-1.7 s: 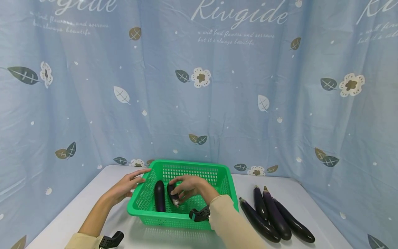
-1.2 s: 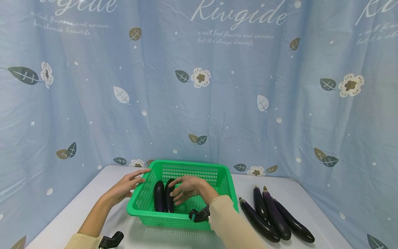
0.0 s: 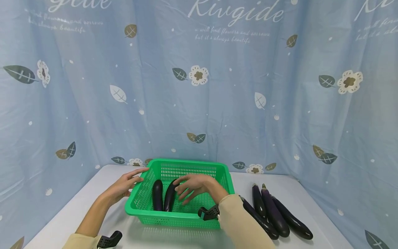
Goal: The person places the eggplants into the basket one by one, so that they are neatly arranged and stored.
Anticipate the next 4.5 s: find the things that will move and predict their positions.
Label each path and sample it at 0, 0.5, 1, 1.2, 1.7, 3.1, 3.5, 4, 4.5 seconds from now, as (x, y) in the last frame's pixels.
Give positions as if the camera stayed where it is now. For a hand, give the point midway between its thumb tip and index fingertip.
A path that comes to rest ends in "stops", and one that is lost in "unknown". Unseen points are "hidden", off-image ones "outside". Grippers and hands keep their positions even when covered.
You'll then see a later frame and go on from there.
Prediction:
right hand: (172, 189) (182, 180) (195, 175) (201, 176) (216, 176) (259, 184) (262, 186) (267, 186) (275, 193)

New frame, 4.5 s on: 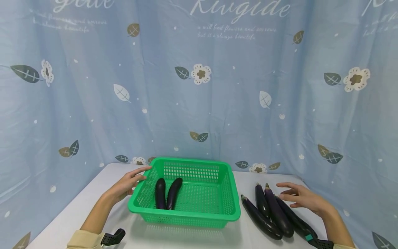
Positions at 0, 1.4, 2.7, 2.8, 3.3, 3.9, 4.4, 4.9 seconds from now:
glossy black-purple eggplant: (297, 222) (297, 222) (295, 220) (295, 220) (295, 215) (294, 212) (295, 210) (294, 207)
right hand: (279, 192) (289, 210) (289, 213) (289, 212) (289, 207) (289, 203) (290, 201) (290, 198)

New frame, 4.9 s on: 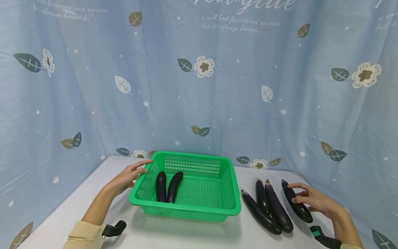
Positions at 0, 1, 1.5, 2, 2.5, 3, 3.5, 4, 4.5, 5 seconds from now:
glossy black-purple eggplant: (296, 203) (286, 195) (276, 190) (263, 191) (256, 190) (252, 186) (244, 178) (237, 172) (228, 170) (216, 173)
right hand: (291, 194) (282, 186) (273, 183) (260, 183) (252, 182) (248, 177) (242, 170) (234, 164) (224, 163) (212, 165)

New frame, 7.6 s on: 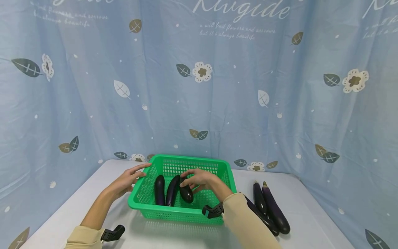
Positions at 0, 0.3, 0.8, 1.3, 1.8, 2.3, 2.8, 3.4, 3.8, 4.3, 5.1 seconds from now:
glossy black-purple eggplant: (185, 190) (185, 192) (183, 192) stops
right hand: (178, 183) (178, 185) (178, 186) (176, 187) (179, 183) (189, 180) (204, 173) (223, 172) (233, 173) (245, 174) (256, 180)

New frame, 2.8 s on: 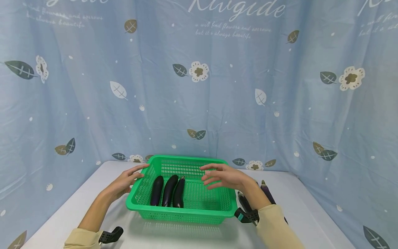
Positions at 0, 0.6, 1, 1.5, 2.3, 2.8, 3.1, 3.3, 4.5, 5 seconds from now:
thick purple eggplant with green stem: (269, 196) (269, 196) (269, 196) (269, 196) (269, 196) (269, 196) (269, 196) (269, 196) (272, 206) (272, 206)
right hand: (202, 173) (220, 172) (230, 173) (243, 173) (254, 179) (258, 183) (260, 185) (263, 185) (266, 199) (266, 201)

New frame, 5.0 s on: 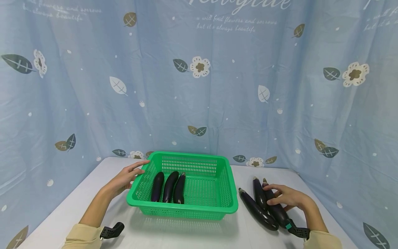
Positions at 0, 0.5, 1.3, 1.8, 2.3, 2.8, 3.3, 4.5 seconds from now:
thick purple eggplant with green stem: (275, 205) (275, 205) (275, 204) (277, 202) (277, 200) (277, 196) (275, 194) (260, 184)
right hand: (267, 198) (267, 198) (267, 198) (269, 196) (270, 193) (269, 189) (267, 188) (252, 177)

